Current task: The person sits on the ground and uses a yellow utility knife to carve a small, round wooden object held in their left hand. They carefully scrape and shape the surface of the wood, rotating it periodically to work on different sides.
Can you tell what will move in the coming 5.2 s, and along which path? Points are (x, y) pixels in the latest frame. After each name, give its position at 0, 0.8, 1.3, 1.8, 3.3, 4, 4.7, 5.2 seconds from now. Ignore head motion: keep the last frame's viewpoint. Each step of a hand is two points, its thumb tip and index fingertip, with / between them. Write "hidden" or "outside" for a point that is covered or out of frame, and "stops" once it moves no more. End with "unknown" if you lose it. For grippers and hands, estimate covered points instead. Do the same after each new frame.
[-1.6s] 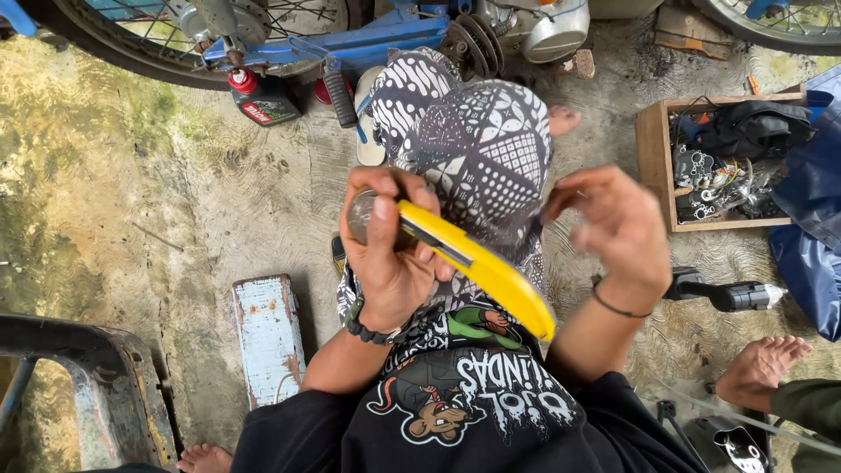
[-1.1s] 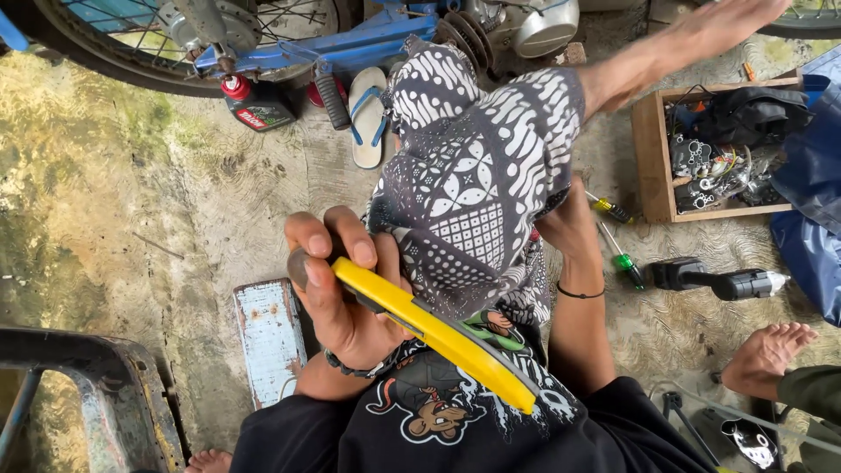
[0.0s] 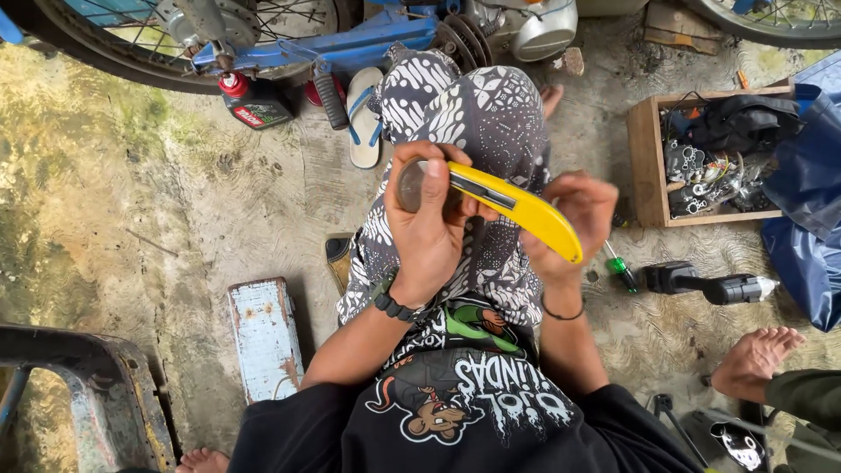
yellow utility knife: (518, 205) (509, 233) (496, 232) (498, 233) (499, 237) stops
round brown wooden object: (417, 187) (433, 185) stops
left hand: (433, 162)/(440, 157) (402, 163)/(458, 150) (408, 164)/(460, 152) (405, 166)/(457, 159) stops
right hand: (516, 225)/(565, 176) (482, 209)/(498, 197) (474, 210)/(488, 199) (479, 211)/(493, 204) (485, 204)/(492, 206) stops

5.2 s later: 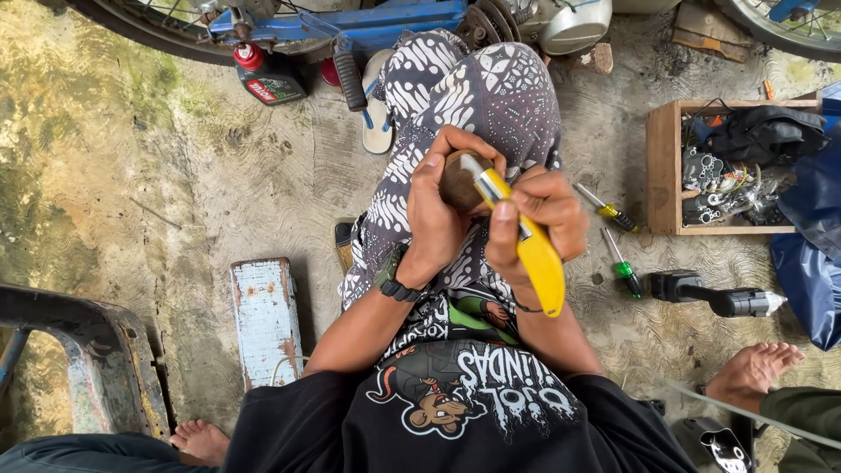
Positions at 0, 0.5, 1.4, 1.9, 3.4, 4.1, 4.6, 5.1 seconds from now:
yellow utility knife: (524, 236) (525, 231) (518, 237) (515, 237) (557, 223) (516, 245) (520, 247) (524, 245)
round brown wooden object: (463, 181) (463, 179) (461, 180) (460, 176) (449, 159) (444, 162) stops
left hand: (441, 156)/(486, 152) (440, 151)/(486, 150) (441, 152)/(485, 148) (439, 150)/(486, 147) (407, 133)/(465, 119) (410, 135)/(467, 129) (414, 139)/(468, 133) (416, 144)/(470, 137)
right hand: (509, 201)/(516, 205) (512, 193)/(518, 200) (503, 200)/(509, 204) (494, 202)/(502, 206) (513, 182)/(532, 179) (479, 195)/(494, 202) stops

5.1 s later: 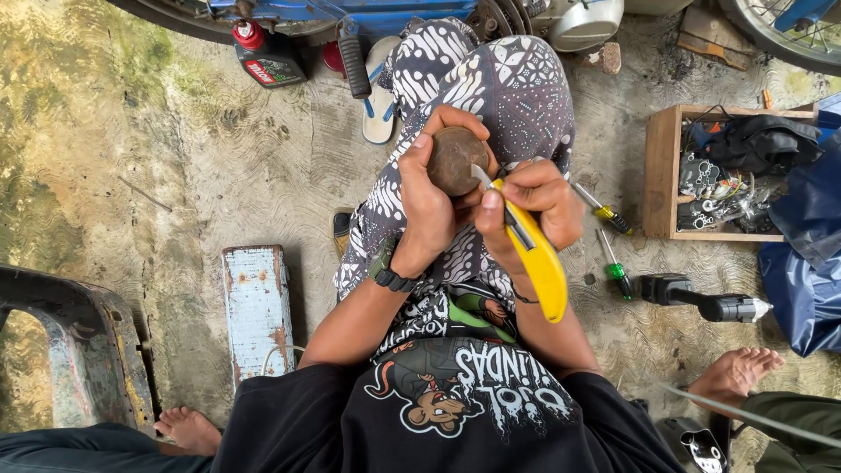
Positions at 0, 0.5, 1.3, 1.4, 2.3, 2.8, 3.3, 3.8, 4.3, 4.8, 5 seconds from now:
right hand: (492, 188)/(506, 199) (487, 189)/(500, 203) (484, 189)/(501, 199) (473, 199)/(491, 212) (481, 193)/(494, 208) stops

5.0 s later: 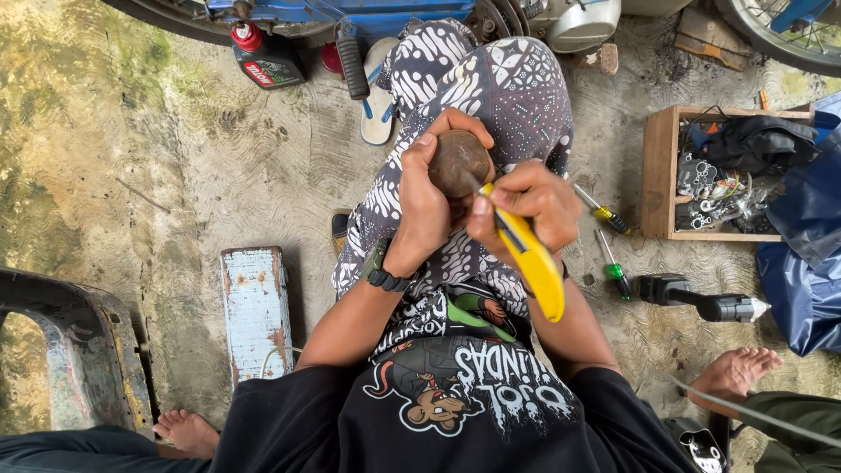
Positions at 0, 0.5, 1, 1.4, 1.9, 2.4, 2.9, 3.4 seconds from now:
yellow utility knife: (530, 246) (528, 248) (535, 245) (531, 250) (535, 247) (539, 244) (544, 240) (546, 236)
right hand: (483, 190)/(495, 205) (479, 195)/(494, 207) (488, 187)/(500, 204) (486, 195)/(500, 207) (488, 189)/(500, 205) (489, 187)/(499, 198) (494, 181)/(510, 196) (499, 176)/(513, 191)

